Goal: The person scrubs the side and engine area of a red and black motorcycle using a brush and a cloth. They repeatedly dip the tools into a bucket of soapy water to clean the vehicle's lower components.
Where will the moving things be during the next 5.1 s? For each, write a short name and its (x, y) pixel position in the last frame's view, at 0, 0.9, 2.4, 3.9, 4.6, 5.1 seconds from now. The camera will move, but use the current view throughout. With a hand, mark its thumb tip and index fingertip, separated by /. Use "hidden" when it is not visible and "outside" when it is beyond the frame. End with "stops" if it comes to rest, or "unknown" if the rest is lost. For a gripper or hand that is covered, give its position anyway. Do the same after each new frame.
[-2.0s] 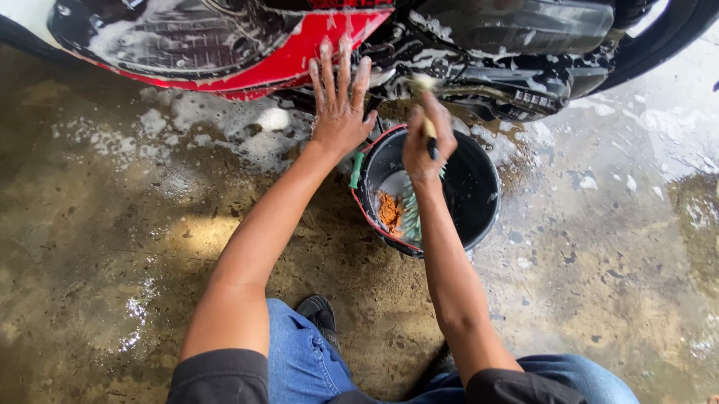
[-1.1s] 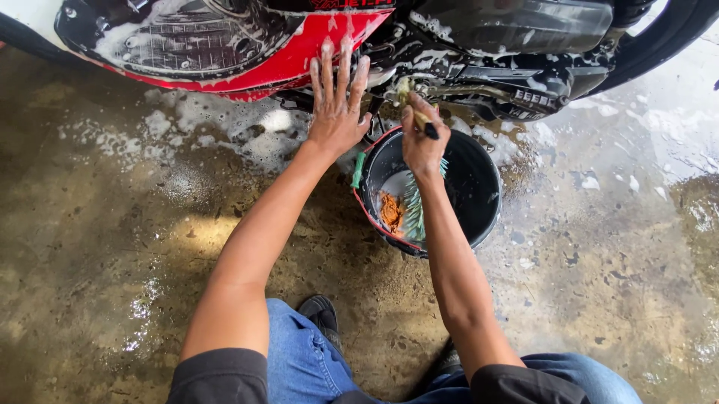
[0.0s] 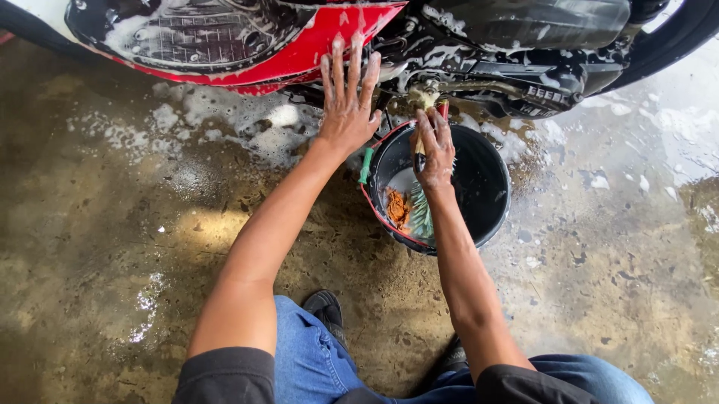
small wooden-handled paintbrush: (420, 132) (442, 130) (468, 124) (420, 105) (460, 107) (431, 108)
left hand: (376, 107)/(375, 58) (377, 106)/(387, 78) (372, 109)/(387, 76) (375, 110)/(384, 76) (374, 109)/(394, 84) (368, 103)/(382, 83)
right hand: (412, 133)/(414, 112) (435, 121)/(438, 109) (456, 109)/(465, 98) (416, 105)/(407, 85) (445, 97)/(453, 87) (419, 101)/(429, 87)

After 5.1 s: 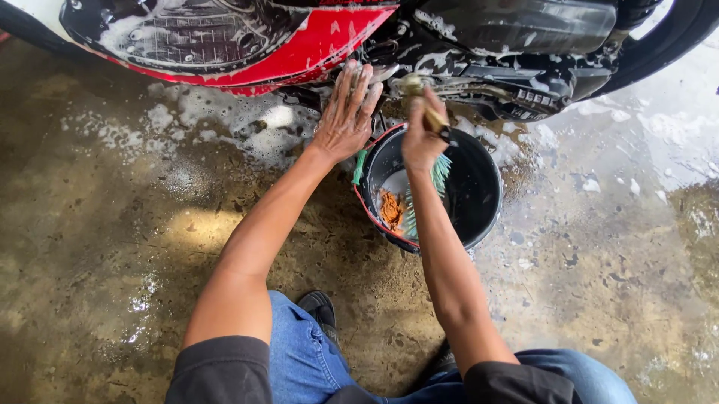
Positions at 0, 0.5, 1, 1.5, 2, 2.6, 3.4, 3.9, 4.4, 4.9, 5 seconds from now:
small wooden-handled paintbrush: (429, 111) (433, 112) (424, 110) (407, 104) (415, 105) (448, 104) (483, 100) (455, 106) (437, 80) (441, 91) (424, 87)
left hand: (367, 106)/(380, 86) (360, 109)/(360, 77) (360, 110)/(355, 72) (362, 116)/(340, 85) (390, 110)/(355, 72) (391, 94)/(384, 67) (379, 92)/(392, 58) (386, 92)/(389, 52) (397, 93)/(399, 56) stops
right hand: (418, 104)/(428, 90) (415, 101)/(423, 84) (412, 102)/(418, 88) (396, 98)/(395, 89) (403, 98)/(401, 83) (438, 91)/(439, 79) (468, 86)/(466, 77) (444, 89)/(450, 77) (434, 81)/(423, 60) (446, 98)/(433, 76) (437, 82)/(423, 74)

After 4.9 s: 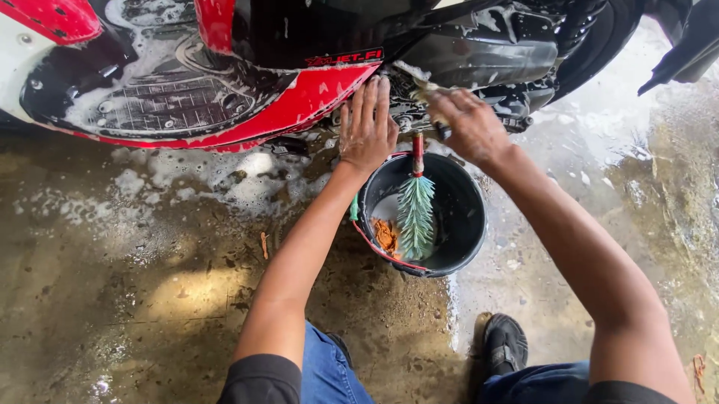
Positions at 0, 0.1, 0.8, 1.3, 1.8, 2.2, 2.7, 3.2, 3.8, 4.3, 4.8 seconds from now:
small wooden-handled paintbrush: (434, 110) (419, 109) (455, 84) (443, 114) (473, 93) (483, 96) (485, 103) (468, 139) (442, 143) (471, 139) (470, 134)
left hand: (387, 113)/(387, 79) (390, 113)/(388, 79) (420, 99)/(414, 55) (415, 93)/(404, 50) (426, 113)/(404, 53) (416, 122)/(408, 55) (413, 121)/(411, 58) (417, 115)/(414, 64) (406, 122)/(425, 87) (411, 122)/(431, 85) (407, 126)/(435, 88)
right hand: (438, 116)/(424, 98) (430, 103)/(418, 98) (460, 77)/(459, 79) (446, 120)/(435, 96) (487, 102)/(463, 88) (495, 111)/(469, 99) (484, 123)/(471, 107) (474, 143)/(457, 130) (449, 144)/(435, 128) (470, 139)/(454, 123) (470, 143)/(453, 131)

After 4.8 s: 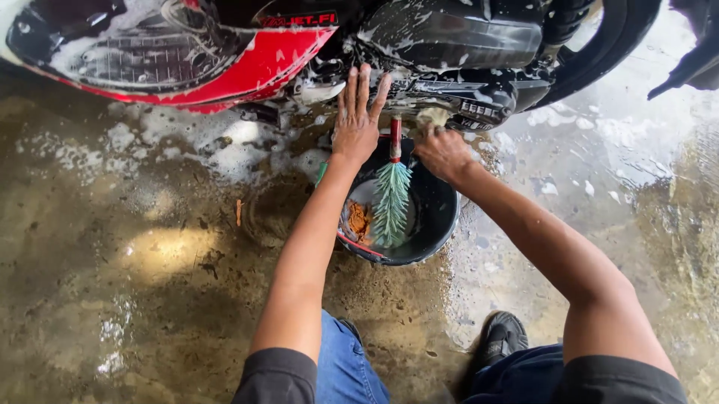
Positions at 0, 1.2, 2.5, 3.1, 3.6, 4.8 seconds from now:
small wooden-handled paintbrush: (429, 132) (424, 197) (405, 180) (457, 129) (447, 51) (448, 68)
green bristle brush with red handle: (392, 190) (375, 190) (396, 214) (378, 211) stops
black bucket with red handle: (393, 200) (393, 200) (393, 200) (402, 177) (410, 179) (402, 194)
left hand: (363, 117)/(385, 79) (370, 139)/(368, 137) (408, 231)/(379, 228) (361, 165)/(359, 151) (338, 175)/(355, 146) (389, 90)/(353, 48)
right hand: (427, 142)/(412, 127) (429, 205)/(425, 200) (403, 175)/(412, 177) (453, 140)/(448, 128) (452, 60)/(447, 49) (451, 70)/(443, 61)

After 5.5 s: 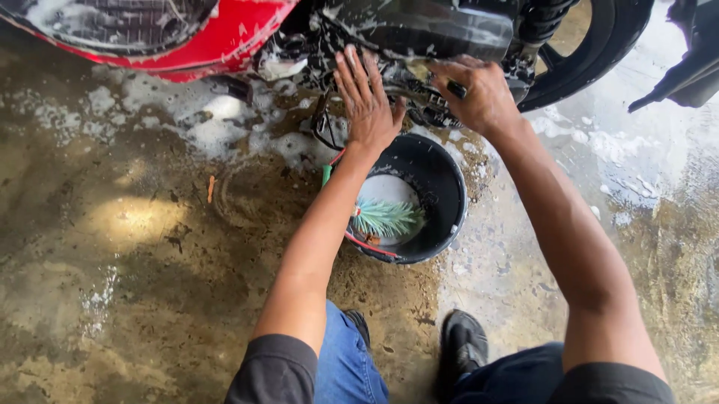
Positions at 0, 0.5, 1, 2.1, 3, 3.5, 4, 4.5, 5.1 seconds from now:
small wooden-handled paintbrush: (440, 80) (460, 88) (486, 76) (492, 83) (425, 181) (422, 170) hidden hidden (405, 197)
green bristle brush with red handle: (379, 217) (379, 217) (379, 217) (379, 217) (373, 199) (389, 194) (434, 187) (440, 189) (504, 77)
left hand: (404, 92)/(366, 54) (408, 94)/(369, 55) (409, 96)/(370, 57) (382, 114)/(384, 60) (354, 195)/(350, 182) (362, 189)/(353, 191) (429, 171)/(430, 179) (409, 167)/(406, 171) (382, 72)/(375, 42)
right hand: (436, 81)/(427, 66) (463, 95)/(449, 66) (485, 88)/(474, 78) (488, 86)/(478, 74) (422, 172)/(417, 166) (414, 185)/(415, 181) (443, 165)/(437, 216) (513, 191)/(512, 183) (569, 106)/(577, 103)

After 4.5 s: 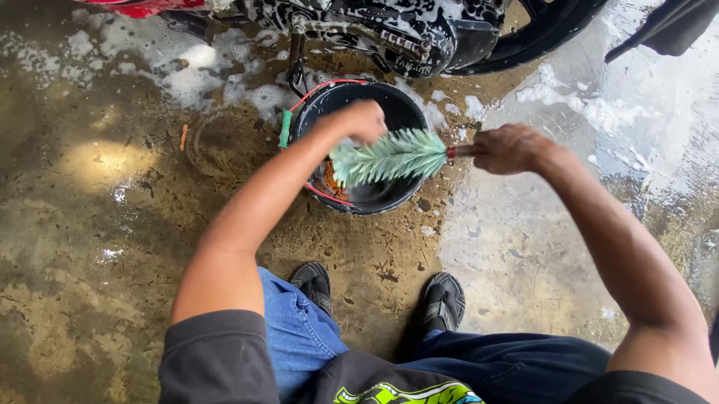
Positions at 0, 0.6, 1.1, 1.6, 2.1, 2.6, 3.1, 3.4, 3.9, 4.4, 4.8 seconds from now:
green bristle brush with red handle: (407, 155) (471, 36) (453, 24) (438, 28) (473, 35) (502, 60) (520, 54) (479, 39) (468, 42) (476, 14) (492, 1)
left hand: (379, 131)/(376, 136) (341, 22)/outside (387, 49)/outside (392, 40)/outside (401, 43)/outside (408, 41)/outside (419, 41)/outside (418, 39)/outside (410, 36)/outside stops
right hand: (476, 160)/(480, 153) (531, 67)/(545, 67) (507, 41)/(520, 52) (477, 43)/(492, 66) (519, 61)/(535, 81) (555, 91)/(572, 114) (541, 109)/(539, 132) (488, 81)/(473, 98) (457, 110)/(453, 105) (466, 60)/(456, 71) (505, 28)/(494, 31)

